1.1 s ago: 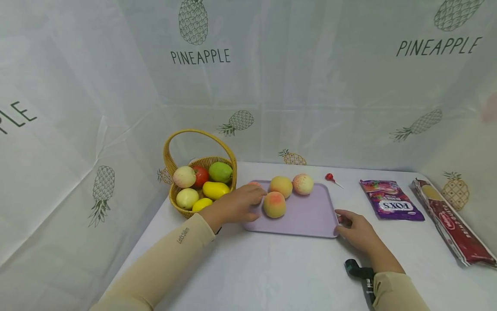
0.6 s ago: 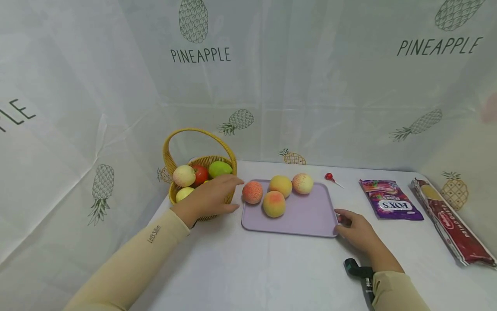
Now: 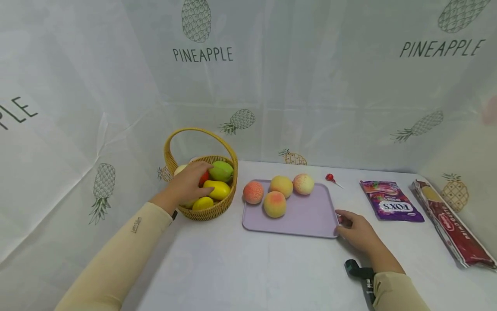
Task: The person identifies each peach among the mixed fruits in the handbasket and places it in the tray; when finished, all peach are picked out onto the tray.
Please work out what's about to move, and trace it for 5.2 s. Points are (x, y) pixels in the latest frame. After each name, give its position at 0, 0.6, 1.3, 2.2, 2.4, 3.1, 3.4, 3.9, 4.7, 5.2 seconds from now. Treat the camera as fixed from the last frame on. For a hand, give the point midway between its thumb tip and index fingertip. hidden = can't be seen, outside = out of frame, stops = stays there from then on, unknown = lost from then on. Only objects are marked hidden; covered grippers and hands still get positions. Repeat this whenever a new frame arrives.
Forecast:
pale cream peach with pink blush: (182, 173) (187, 175) (187, 175) (187, 175) (188, 174) (187, 175) (187, 174) (187, 175) (192, 179) (202, 182)
left hand: (213, 179) (199, 171) (196, 173) (193, 176) (193, 175) (193, 175) (192, 173) (191, 174) (196, 179) (208, 182)

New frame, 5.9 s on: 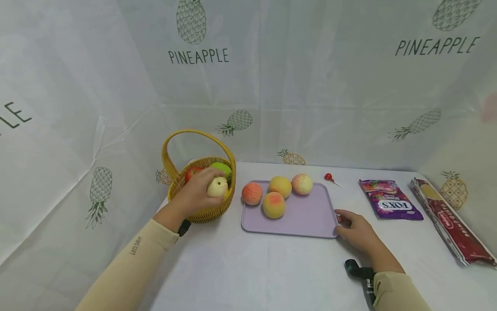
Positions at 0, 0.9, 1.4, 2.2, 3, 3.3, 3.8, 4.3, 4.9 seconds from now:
pale cream peach with pink blush: (217, 187) (237, 192) (251, 197) (269, 201) (281, 205) (285, 205) (292, 207) (298, 208) (302, 207)
left hand: (224, 188) (245, 194) (259, 200) (277, 205) (291, 209) (295, 209) (304, 210) (309, 211) (313, 210)

